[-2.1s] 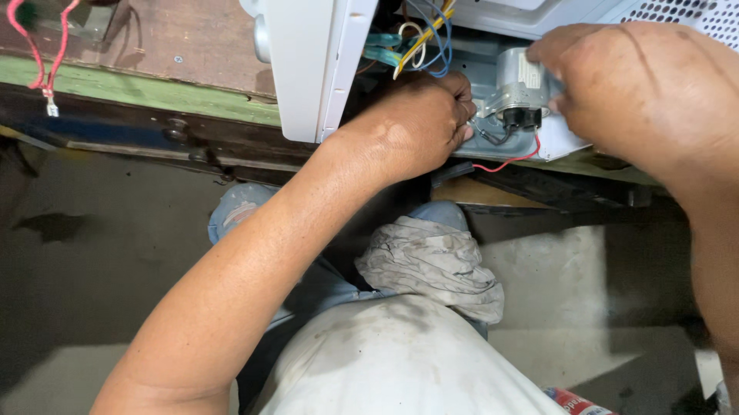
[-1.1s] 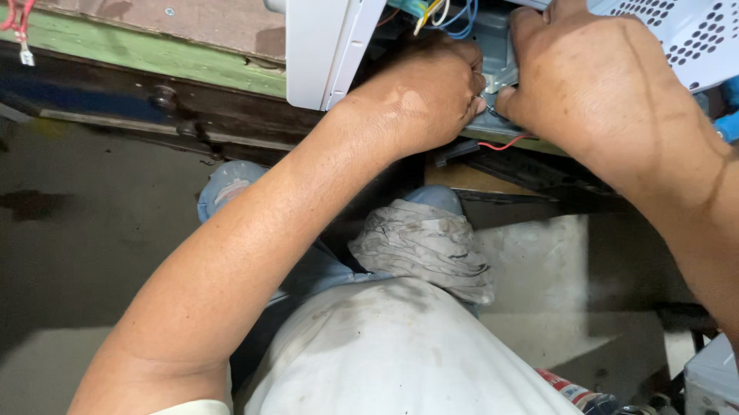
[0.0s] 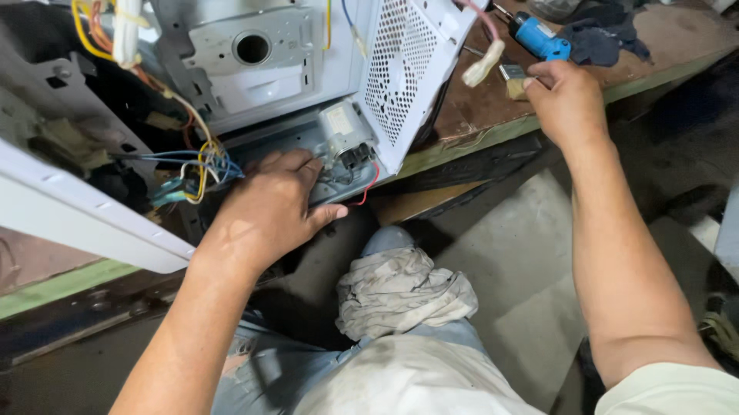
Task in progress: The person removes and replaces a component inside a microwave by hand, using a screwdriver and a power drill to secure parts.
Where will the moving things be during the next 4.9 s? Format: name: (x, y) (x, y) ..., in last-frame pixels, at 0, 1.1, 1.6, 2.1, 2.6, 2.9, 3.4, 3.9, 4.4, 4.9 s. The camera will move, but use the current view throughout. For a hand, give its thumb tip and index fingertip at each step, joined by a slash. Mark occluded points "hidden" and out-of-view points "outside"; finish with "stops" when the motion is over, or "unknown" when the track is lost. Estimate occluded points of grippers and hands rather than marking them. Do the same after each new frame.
black and orange screwdriver: hidden hidden hidden (414, 196) (410, 192) (409, 192) (443, 200) (405, 189) (351, 178) (503, 114)
right hand: (528, 81)/(529, 70) (425, 59)/(423, 49) (543, 226)/(522, 190) (421, 214)/(421, 202) (423, 199)/(412, 198) (424, 198)/(409, 201) (460, 211)/(448, 207) (422, 203)/(407, 176) (383, 188)/(385, 187) (494, 125)/(492, 104)

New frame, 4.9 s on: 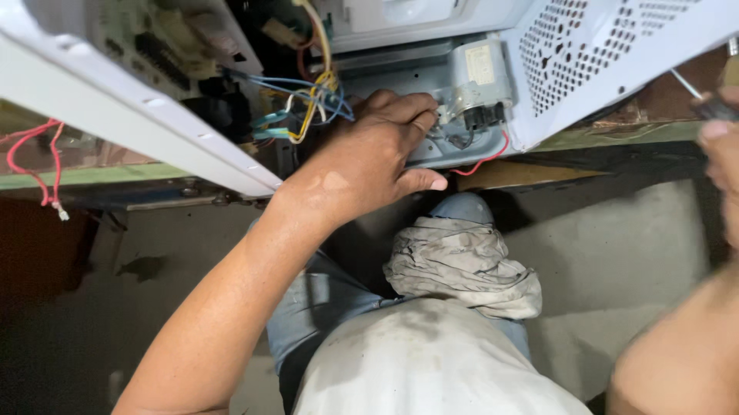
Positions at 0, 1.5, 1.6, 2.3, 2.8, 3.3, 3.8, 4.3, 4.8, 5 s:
left hand: (438, 191)/(431, 116) (452, 202)/(427, 155) (442, 216)/(424, 180) (352, 131)/(351, 116) (451, 105)/(449, 109) (467, 117)/(462, 116) (463, 118)/(457, 114) (472, 116)/(467, 112) (461, 113)/(456, 104) (463, 118)/(454, 108)
right hand: (684, 117)/(695, 84) (465, 125)/(495, 56) (466, 127)/(496, 59) (471, 127)/(501, 62) (471, 113)/(501, 58) (476, 123)/(496, 60) (470, 123)/(499, 63) (473, 122)/(499, 65) (471, 124)/(499, 70) (473, 123)/(500, 71)

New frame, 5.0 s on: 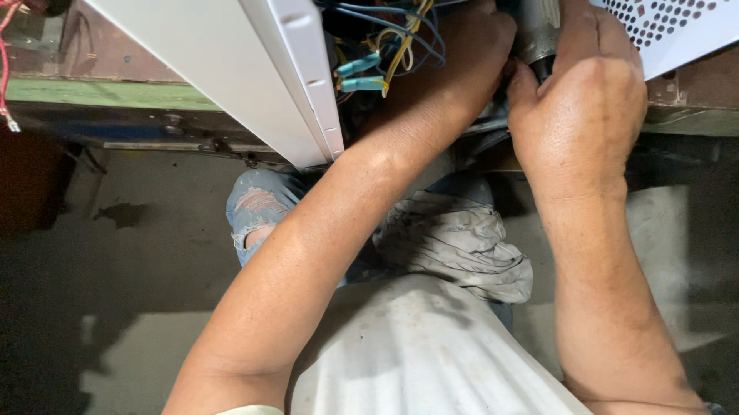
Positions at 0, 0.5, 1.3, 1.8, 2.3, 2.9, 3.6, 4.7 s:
left hand: (500, 69)/(491, 56) (510, 65)/(502, 53) (506, 77)/(494, 73) (505, 75)/(496, 78) (509, 76)/(503, 73) (504, 78)/(504, 81) (427, 109)/(428, 109) (486, 63)/outside
right hand: (518, 71)/(569, 1) (531, 60)/(568, 2) (517, 74)/outside (517, 73)/(567, 6) (517, 71)/(574, 1) (519, 74)/(573, 1) (519, 70)/(575, 3) (515, 75)/outside

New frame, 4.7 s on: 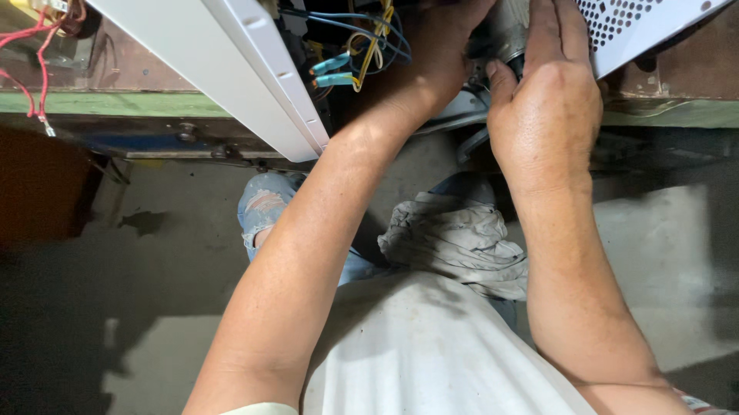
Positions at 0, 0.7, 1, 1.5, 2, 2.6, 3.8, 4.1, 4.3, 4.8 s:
silver high-voltage capacitor: (514, 30) (516, 19) (522, 13) (494, 22) (501, 33) (503, 31) (503, 31) stops
black and orange screwdriver: hidden hidden outside outside (514, 135) (428, 98) (446, 83) (438, 105) (431, 113) (431, 110)
left hand: (469, 62)/outside (460, 58)/outside (619, 98)/(641, 43) (629, 83)/(604, 9) (495, 173)/(513, 120) (401, 134)/(413, 129) (404, 135)/(422, 128) (403, 154)/(416, 136) (402, 153)/(412, 146) (402, 147)/(413, 153)
right hand: (493, 71)/outside (493, 75)/outside (527, 78)/(532, 4) (462, 82)/(505, 9) (484, 79)/(522, 3) (484, 72)/(530, 2) (485, 80)/(526, 1) stops

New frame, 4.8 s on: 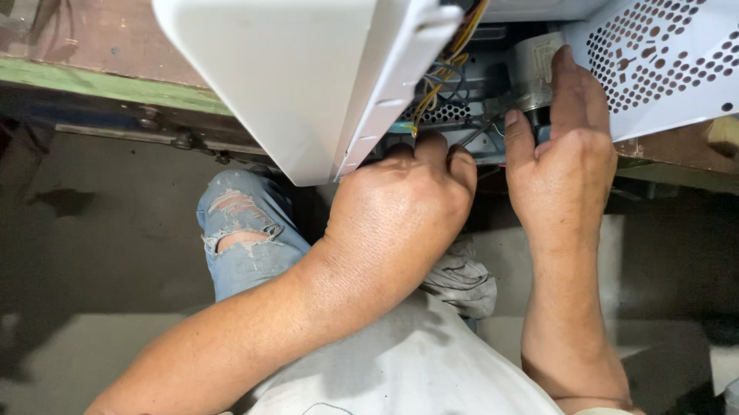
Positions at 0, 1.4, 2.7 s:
right hand: (516, 111)/(567, 48) (521, 97)/(557, 40) (529, 100)/(550, 39)

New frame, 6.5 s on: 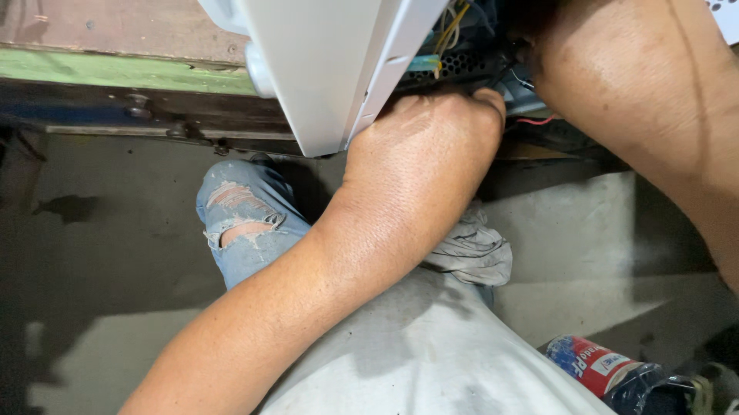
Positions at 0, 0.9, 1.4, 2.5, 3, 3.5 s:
silver high-voltage capacitor: hidden (533, 35) (538, 33) (547, 24) (543, 27) (546, 30)
left hand: (455, 127)/(468, 130) (456, 131)/(464, 128) (456, 125)/(467, 131) (452, 124)/(471, 128) (463, 141)/(477, 139) (451, 146)/(467, 143)

